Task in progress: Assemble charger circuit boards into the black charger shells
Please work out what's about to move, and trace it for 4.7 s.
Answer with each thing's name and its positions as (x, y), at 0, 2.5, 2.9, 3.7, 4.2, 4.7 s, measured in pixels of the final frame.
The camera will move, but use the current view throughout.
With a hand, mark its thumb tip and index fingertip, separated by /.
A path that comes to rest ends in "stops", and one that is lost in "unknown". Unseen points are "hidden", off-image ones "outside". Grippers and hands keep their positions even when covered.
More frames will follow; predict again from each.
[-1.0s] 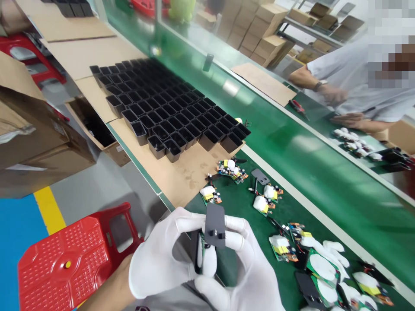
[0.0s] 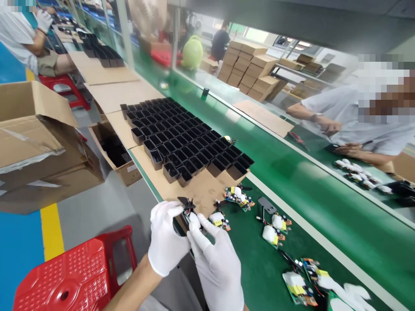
black charger shell: (185, 222) (182, 211) (170, 234) outside (206, 282) (216, 244)
circuit board with black plug cap: (193, 219) (183, 211) (172, 235) hidden hidden hidden
circuit board with black plug cap: hidden (212, 181) (204, 192) (196, 194) stops
left hand: (185, 215)/(183, 209) (183, 215)/(180, 194) (171, 233)/(171, 204) outside (204, 298)/(204, 275) (199, 218)/(199, 219)
right hand: (194, 228)/(187, 214) (208, 181)/(203, 165) (210, 191)/(198, 190) unknown

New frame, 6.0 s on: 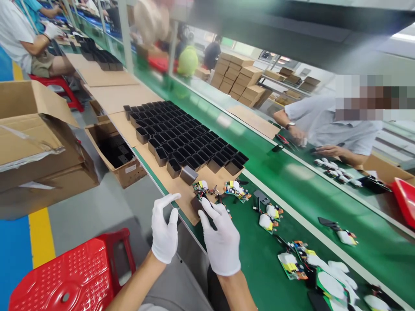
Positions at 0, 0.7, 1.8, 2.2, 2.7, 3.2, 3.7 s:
black charger shell: (198, 206) (189, 213) (199, 243) (190, 214) (188, 208) (186, 209) (190, 206)
circuit board with black plug cap: (202, 202) (195, 209) (201, 241) (195, 211) hidden hidden hidden
left hand: (174, 207)/(176, 197) (193, 215)/(188, 197) (218, 281)/(203, 231) (198, 214)/(189, 201) (190, 206)/(186, 197) (189, 206)/(186, 197) (190, 201)/(188, 201)
right hand: (207, 210)/(203, 198) (200, 213)/(198, 200) (211, 234)/(210, 216) (203, 214)/(200, 204) (195, 207)/(191, 202) stops

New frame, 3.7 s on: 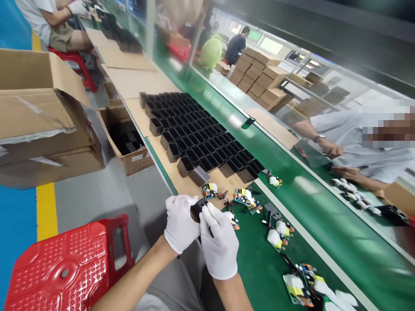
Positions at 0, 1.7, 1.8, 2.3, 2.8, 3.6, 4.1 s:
black charger shell: (198, 211) (207, 224) (205, 215) (199, 205) (198, 204) (205, 210) (206, 207)
left hand: (198, 205)/(196, 206) (210, 236)/(202, 209) (203, 228)/(195, 204) (110, 232)/(107, 227) (107, 241)/(105, 234) stops
right hand: (204, 215)/(200, 206) (223, 225)/(207, 212) (213, 216)/(211, 209) (203, 205)/(203, 202) (204, 204)/(203, 206) (202, 207)/(208, 206) (204, 208)/(208, 206)

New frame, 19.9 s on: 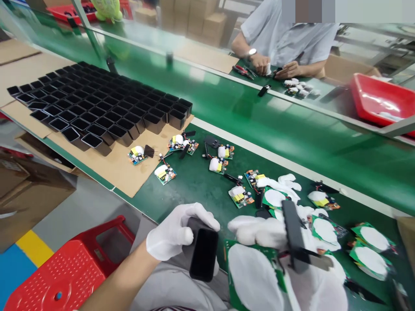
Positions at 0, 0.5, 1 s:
circuit board with black plug cap: hidden (222, 268) (215, 262)
left hand: (191, 237)/(208, 229) (198, 253)/(213, 228) (197, 253)/(207, 229)

